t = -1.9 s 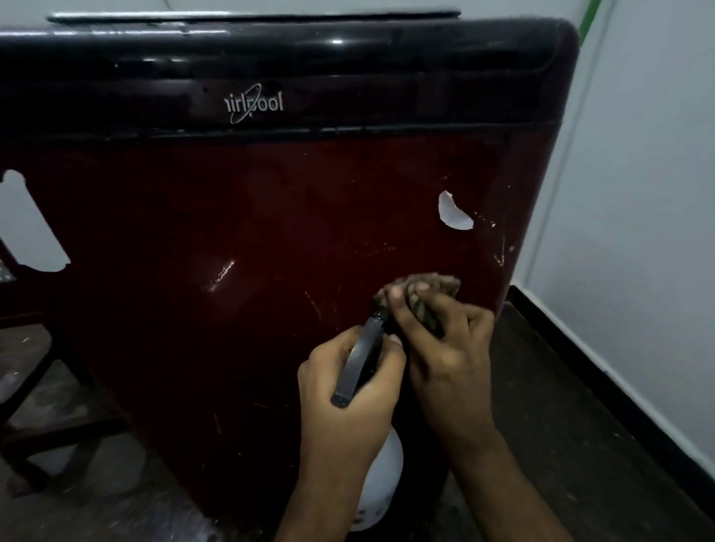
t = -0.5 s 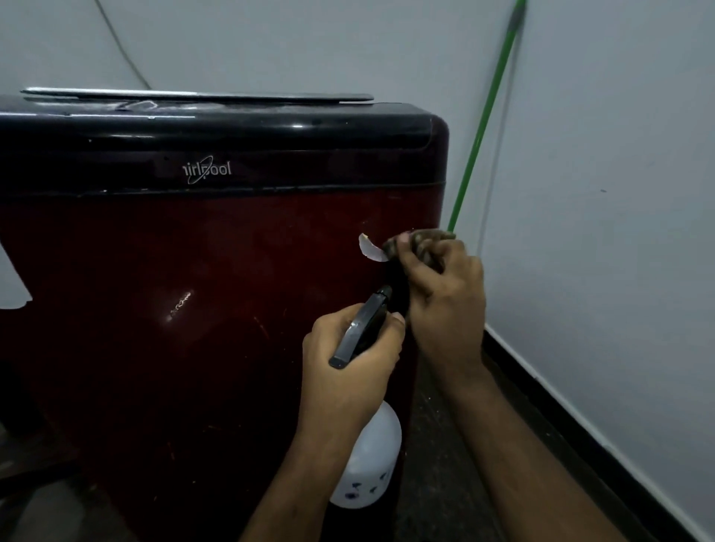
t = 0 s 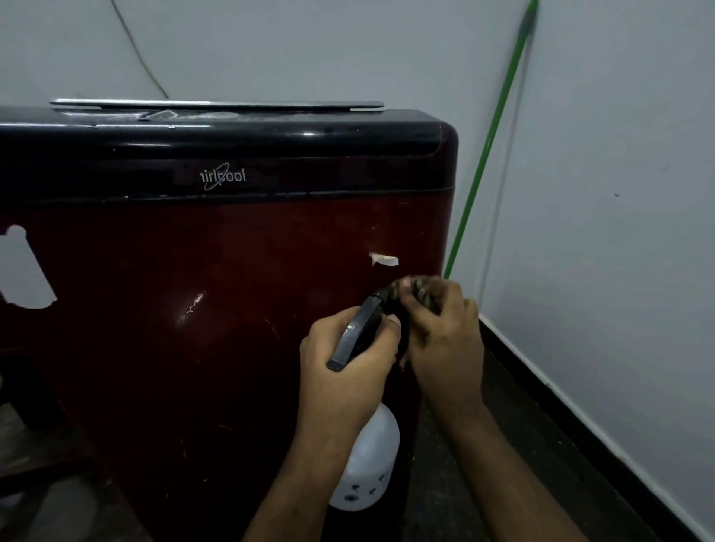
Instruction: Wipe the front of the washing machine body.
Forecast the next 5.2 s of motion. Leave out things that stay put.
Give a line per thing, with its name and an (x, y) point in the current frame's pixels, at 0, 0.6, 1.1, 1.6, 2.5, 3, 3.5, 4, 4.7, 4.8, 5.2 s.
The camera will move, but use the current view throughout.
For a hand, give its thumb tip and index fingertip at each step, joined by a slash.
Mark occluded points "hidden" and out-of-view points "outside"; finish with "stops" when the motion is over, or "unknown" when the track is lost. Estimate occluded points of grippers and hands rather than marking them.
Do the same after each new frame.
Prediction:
white spray bottle with black trigger: (371, 449) (382, 444) (361, 492) (343, 516) (332, 532) (277, 521) (259, 522) outside outside outside outside
brown checked cleaning cloth: (413, 293) (445, 232) (401, 298) (406, 313) (386, 332) (334, 301) (319, 341) (312, 317) (283, 378) (325, 363) (391, 376)
left hand: (390, 318)/(389, 349) (405, 301)/(399, 335) (380, 352)/(379, 384) (372, 357)/(366, 391) (352, 385)/(345, 419) (276, 384)/(268, 421) (260, 384)/(262, 411) (258, 402)/(260, 427) (239, 417)/(241, 443) (254, 414)/(255, 441) (328, 411)/(313, 449)
right hand: (411, 310)/(405, 275) (439, 256)/(433, 221) (387, 318)/(381, 290) (392, 333)/(383, 307) (373, 351)/(364, 327) (326, 317)/(319, 292) (315, 366)/(301, 338) (309, 338)/(296, 311) (285, 412)/(265, 386) (316, 391)/(300, 368) (376, 391)/(369, 370)

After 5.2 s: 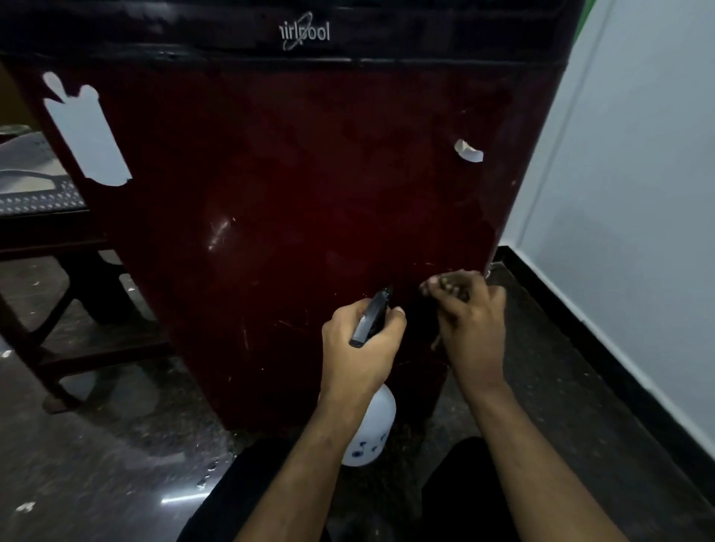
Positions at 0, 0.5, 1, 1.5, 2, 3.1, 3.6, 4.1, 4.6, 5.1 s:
white spray bottle with black trigger: (374, 421) (393, 392) (410, 402) (418, 393) (387, 415) (330, 415) (315, 410) (276, 417) (238, 423) (224, 415)
brown checked cleaning cloth: (450, 286) (423, 262) (456, 297) (449, 283) (430, 318) (356, 291) (340, 316) (323, 316) (302, 308) (245, 299)
left hand: (395, 308)/(380, 341) (402, 300)/(398, 327) (425, 318)/(418, 345) (438, 310)/(435, 333) (401, 335)/(393, 363) (324, 336)/(324, 361) (308, 328)/(312, 351) (250, 337)/(259, 348) (210, 344)/(218, 350) (181, 345)/(190, 355)
right hand: (433, 300)/(429, 279) (410, 276)/(410, 251) (449, 308)/(451, 285) (435, 303)/(435, 289) (422, 330)/(417, 311) (354, 306)/(343, 287) (337, 333)/(327, 313) (326, 338)/(311, 325) (305, 331)/(288, 316) (245, 326)/(232, 311)

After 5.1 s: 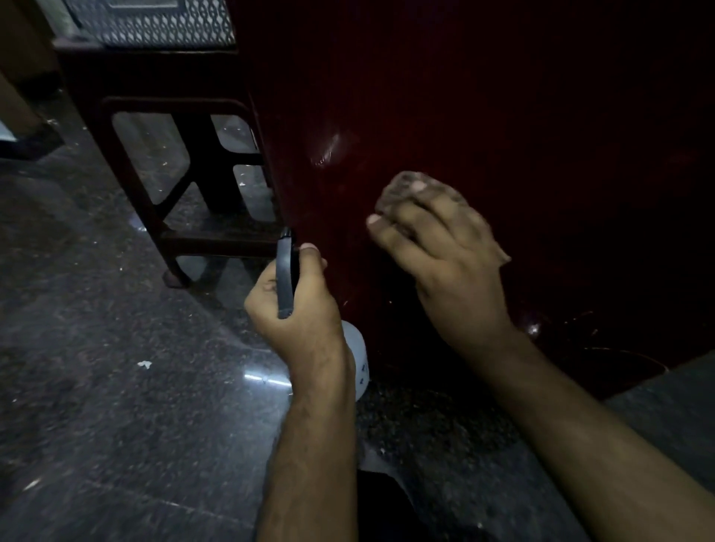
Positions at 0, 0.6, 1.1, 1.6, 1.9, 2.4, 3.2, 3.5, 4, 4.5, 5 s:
white spray bottle with black trigger: (356, 356) (376, 361) (528, 424) (626, 460) (604, 442) (544, 440) (529, 439) (548, 442) (598, 474) (623, 459) (654, 482)
brown checked cleaning cloth: (411, 196) (438, 264) (692, 270) outside outside (671, 299) (643, 333) (683, 331) (671, 345) outside outside
left hand: (309, 246)/(325, 262) (340, 238)/(346, 273) (558, 297)/(537, 331) (652, 334)/(632, 370) (624, 324)/(614, 362) (559, 321)/(566, 346) (568, 333)/(572, 355) (603, 339)/(580, 366) (657, 373)/(651, 399) (674, 361)/(648, 389) (714, 384)/(685, 412)
right hand: (404, 239)/(387, 213) (433, 304)/(402, 280) (697, 302)/(683, 268) outside outside (669, 317)/(659, 289) (647, 354)/(625, 331) (689, 350)/(662, 324) (671, 370)/(646, 349) outside outside

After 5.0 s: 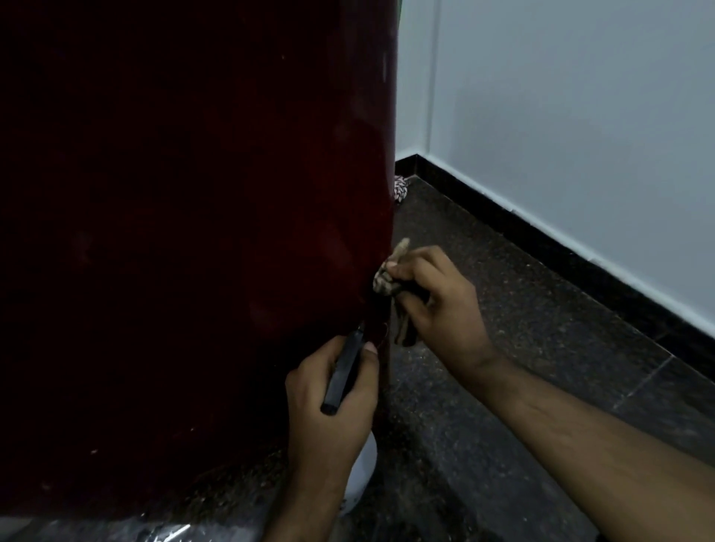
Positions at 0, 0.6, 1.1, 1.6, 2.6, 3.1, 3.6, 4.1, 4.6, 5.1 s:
white spray bottle with black trigger: (362, 468) (341, 495) (375, 524) (375, 503) (333, 521) (333, 512) (295, 521) (235, 541) outside outside
brown checked cleaning cloth: (393, 284) (412, 315) (419, 346) (390, 329) (314, 360) (332, 331) (302, 349) (250, 337) (238, 388) (213, 399)
left hand: (369, 342)/(364, 380) (336, 352)/(335, 393) (364, 377)/(370, 388) (354, 370)/(363, 381) (300, 381)/(305, 380) (268, 380)/(275, 388) (227, 387)/(227, 402) (154, 402)/(153, 413) (115, 419)/(118, 431) (127, 434)/(127, 452)
right hand: (400, 290)/(392, 275) (408, 324)/(396, 312) (418, 317)/(414, 321) (390, 321)/(402, 307) (339, 373)/(321, 366) (351, 346)/(337, 339) (321, 368)/(298, 361) (259, 364)/(231, 351) (242, 421)/(232, 403) (193, 458)/(181, 434)

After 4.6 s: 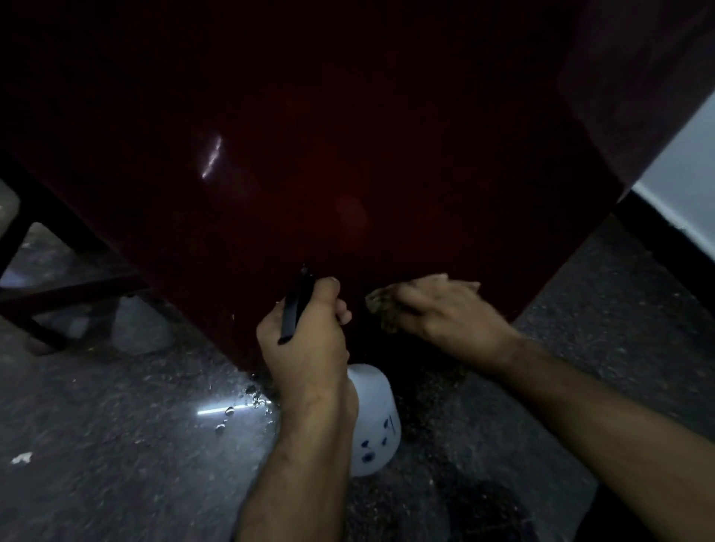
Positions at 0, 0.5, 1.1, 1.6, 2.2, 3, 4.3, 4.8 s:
white spray bottle with black trigger: (373, 413) (366, 428) (289, 447) (251, 437) (236, 437) (239, 463) (289, 485) (337, 464)
brown checked cleaning cloth: (400, 297) (380, 298) (333, 301) (292, 295) (239, 296) (267, 322) (335, 292) (402, 298)
left hand: (330, 279)/(335, 288) (333, 295)/(337, 307) (260, 304)/(261, 310) (198, 308)/(197, 317) (173, 328)/(163, 348) (170, 342)/(162, 362) (300, 386)/(297, 392) (351, 373)/(345, 383)
right hand: (403, 324)/(386, 309) (359, 338)/(341, 318) (354, 319)/(329, 299) (301, 318)/(283, 293) (250, 324)/(233, 301) (286, 344)/(258, 335) (357, 328)/(317, 313) (421, 330)/(390, 315)

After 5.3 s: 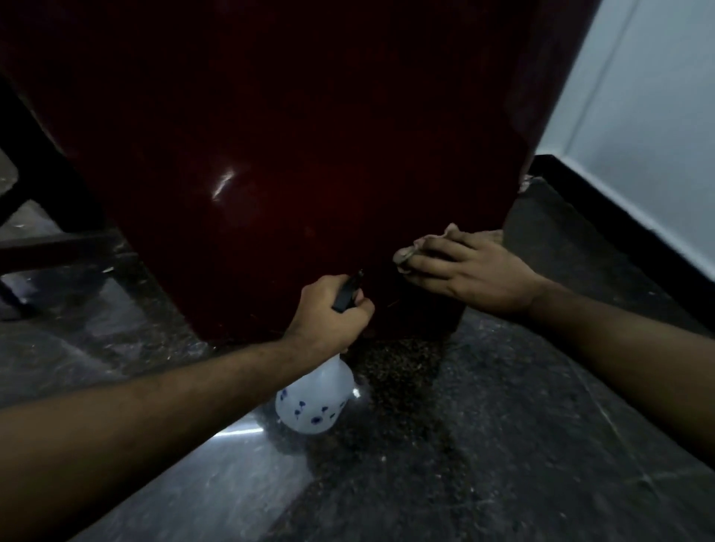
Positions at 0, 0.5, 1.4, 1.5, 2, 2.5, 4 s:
white spray bottle with black trigger: (317, 387) (367, 397) (349, 420) (345, 423) (322, 440) (306, 450) (256, 425)
brown checked cleaning cloth: (431, 247) (511, 236) (473, 277) (472, 266) (427, 273) (405, 285) (313, 271)
left hand: (365, 301)/(354, 311) (414, 313)/(405, 319) (401, 335)/(391, 342) (399, 337)/(389, 344) (377, 350)/(367, 359) (367, 363)/(351, 371) (297, 333)/(288, 347)
right hand: (445, 269)/(414, 265) (524, 265)/(527, 235) (483, 300)/(465, 299) (486, 289)/(464, 284) (440, 299)/(419, 294) (416, 316)/(403, 312) (324, 302)/(300, 295)

